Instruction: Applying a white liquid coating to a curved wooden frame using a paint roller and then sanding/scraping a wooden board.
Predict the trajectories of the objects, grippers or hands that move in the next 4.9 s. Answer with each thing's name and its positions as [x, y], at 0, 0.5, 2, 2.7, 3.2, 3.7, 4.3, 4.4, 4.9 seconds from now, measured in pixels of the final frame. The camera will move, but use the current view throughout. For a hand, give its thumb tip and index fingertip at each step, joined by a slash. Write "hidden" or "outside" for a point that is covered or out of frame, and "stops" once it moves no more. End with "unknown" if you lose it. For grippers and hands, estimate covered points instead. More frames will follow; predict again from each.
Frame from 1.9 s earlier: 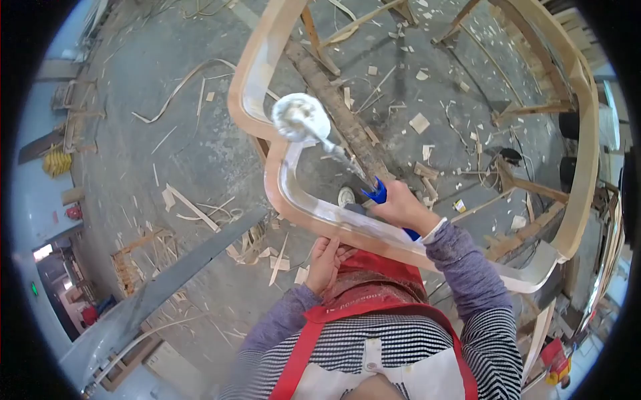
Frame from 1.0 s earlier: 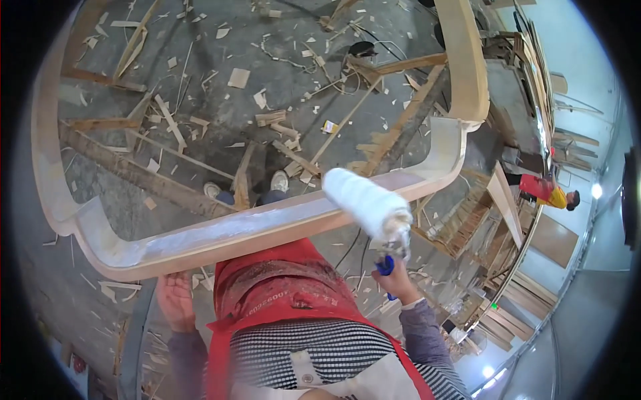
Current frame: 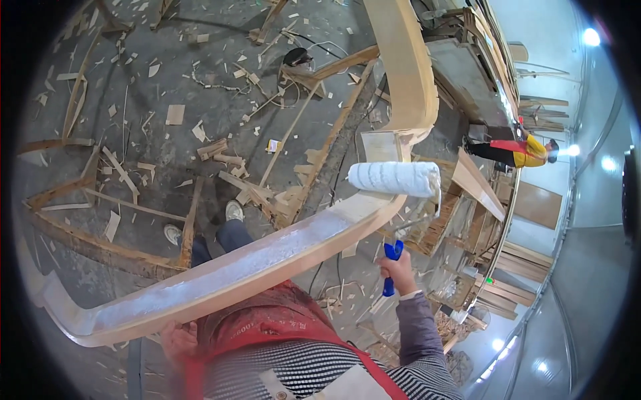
paint roller with blue handle: [397, 179] [393, 132] [394, 130] [394, 190] [296, 252] [386, 194] [307, 233] [329, 220] [222, 275]
left hand: [169, 323]/[172, 311] [172, 321]/[174, 309] [170, 319]/[174, 307] [168, 319]/[170, 309] [165, 322]/[168, 312] [166, 325]/[170, 317] [182, 324]/[183, 312] [184, 321]/[185, 310] [187, 314]/[190, 301]
right hand: [381, 260]/[387, 263] [390, 226]/[398, 227] [392, 222]/[399, 222] [376, 272]/[382, 275] [326, 307]/[333, 305] [366, 275]/[371, 278] [323, 307]/[329, 307] [324, 308]/[331, 308] [290, 316]/[284, 303]

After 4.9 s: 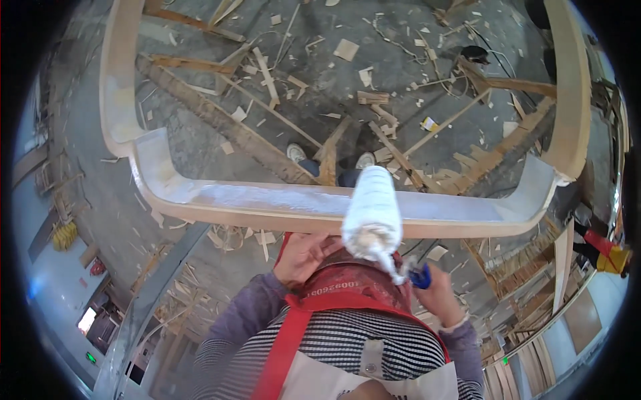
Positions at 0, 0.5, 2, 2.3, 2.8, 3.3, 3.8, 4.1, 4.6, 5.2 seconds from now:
paint roller with blue handle: [373, 215] [344, 216] [159, 190] [147, 145] [149, 157] [232, 211] [259, 216] [263, 214] [434, 195] [444, 234]
left hand: [320, 235]/[328, 224] [213, 222]/[222, 208] [221, 231]/[230, 219] [217, 227]/[225, 216] [218, 225]/[229, 214] [212, 235]/[221, 223] [209, 233]/[215, 220] [210, 231]/[216, 219] [208, 235]/[212, 223] [208, 232]/[213, 218]
right hand: [415, 284]/[417, 270] [446, 252]/[443, 237] [236, 180]/[237, 173] [223, 171]/[224, 164] [218, 186]/[222, 180] [317, 220]/[322, 207] [359, 256]/[354, 240] [357, 269]/[358, 253] [418, 298]/[427, 289] [447, 297]/[454, 287]

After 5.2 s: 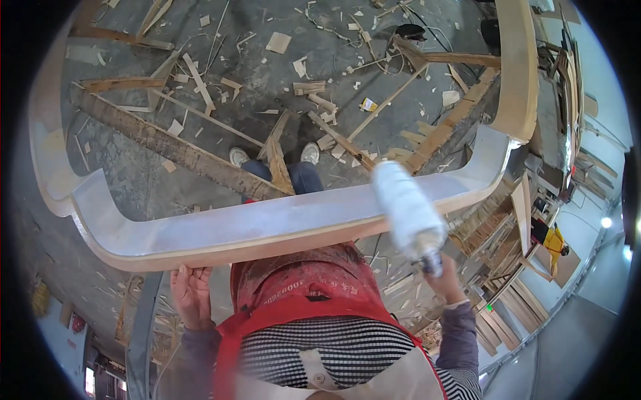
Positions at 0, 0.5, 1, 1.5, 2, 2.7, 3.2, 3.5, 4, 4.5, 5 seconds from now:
paint roller with blue handle: [409, 212] [327, 228] [136, 254] [125, 238] [185, 233] [203, 149] [392, 196] [428, 193] [503, 167] [510, 141] [492, 185]
left hand: [180, 268]/[180, 252] [182, 261]/[185, 248] [191, 266]/[193, 249] [198, 258]/[201, 243] [207, 269]/[214, 254] [208, 257]/[220, 240] [305, 233]/[321, 222] [291, 242]/[308, 231] [284, 245]/[298, 233] stops
right hand: [425, 269]/[430, 259] [417, 258]/[417, 248] [246, 222]/[237, 214] [203, 204]/[200, 196] [270, 213]/[262, 202] [277, 273]/[277, 251] [376, 280]/[380, 277] [400, 271]/[405, 272] [469, 233]/[474, 237] [487, 215]/[491, 217] [449, 253]/[455, 257]

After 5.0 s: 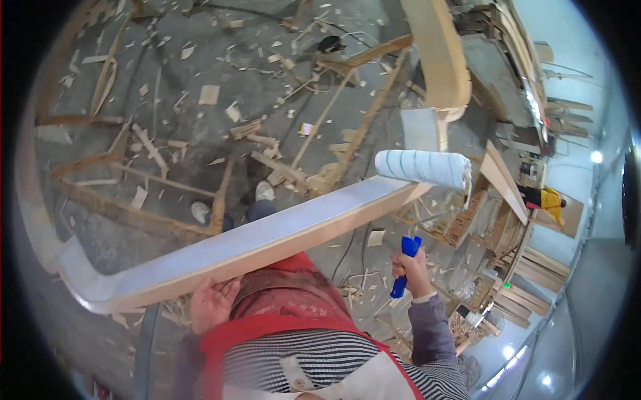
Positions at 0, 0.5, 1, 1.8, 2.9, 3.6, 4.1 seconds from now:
paint roller with blue handle: [425, 168] [235, 239] [101, 281] [82, 237] [60, 246] [84, 242] [55, 240]
left hand: [205, 278]/[219, 266] [220, 269]/[231, 257] [134, 310]/[134, 299] [83, 282]/[87, 277] [82, 275]/[86, 271] [75, 271]/[79, 265] [60, 264]/[62, 254]
right hand: [396, 257]/[404, 259] [308, 286]/[310, 276] [151, 297]/[152, 285] [109, 252]/[106, 239] [87, 230]/[86, 223] [107, 253]/[105, 241] [83, 235]/[84, 228]

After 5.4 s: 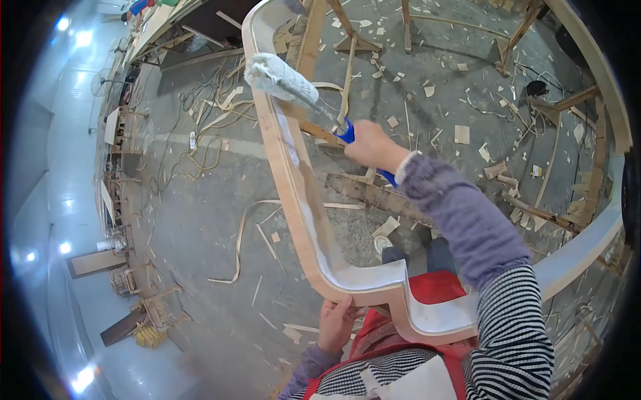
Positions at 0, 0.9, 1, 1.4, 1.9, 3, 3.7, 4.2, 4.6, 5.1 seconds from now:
paint roller with blue handle: [282, 82] [300, 181] [320, 251] [282, 76] [322, 268] [282, 92] [350, 276] [344, 270] [339, 257] [375, 271]
right hand: [353, 151]/[357, 148] [391, 245]/[390, 242] [415, 285]/[414, 278] [334, 142]/[339, 143] [427, 278]/[424, 269] [342, 158]/[343, 159] [449, 276]/[444, 267] [442, 267]/[440, 258] [428, 269]/[426, 262] [471, 280]/[465, 272]

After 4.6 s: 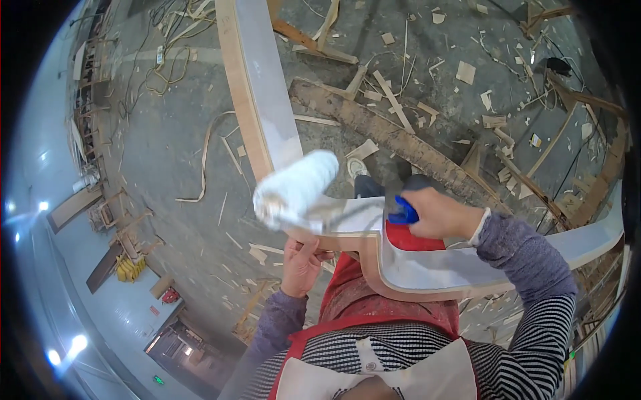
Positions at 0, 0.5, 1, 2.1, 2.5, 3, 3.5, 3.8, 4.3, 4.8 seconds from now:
paint roller with blue handle: [295, 190] [342, 215] [344, 214] outside [262, 25] [255, 31] outside outside outside outside
left hand: [312, 244]/[312, 227] [305, 239]/[304, 228] [313, 233]/[317, 219] [156, 113]/[176, 115] [190, 20]/[208, 26] outside outside outside outside outside
right hand: [411, 225]/[410, 213] [463, 252]/[457, 240] [450, 284]/[447, 265] [333, 155]/[348, 156] [310, 106]/[327, 92] [276, 103]/[293, 92] [294, 26]/[306, 23] outside outside outside

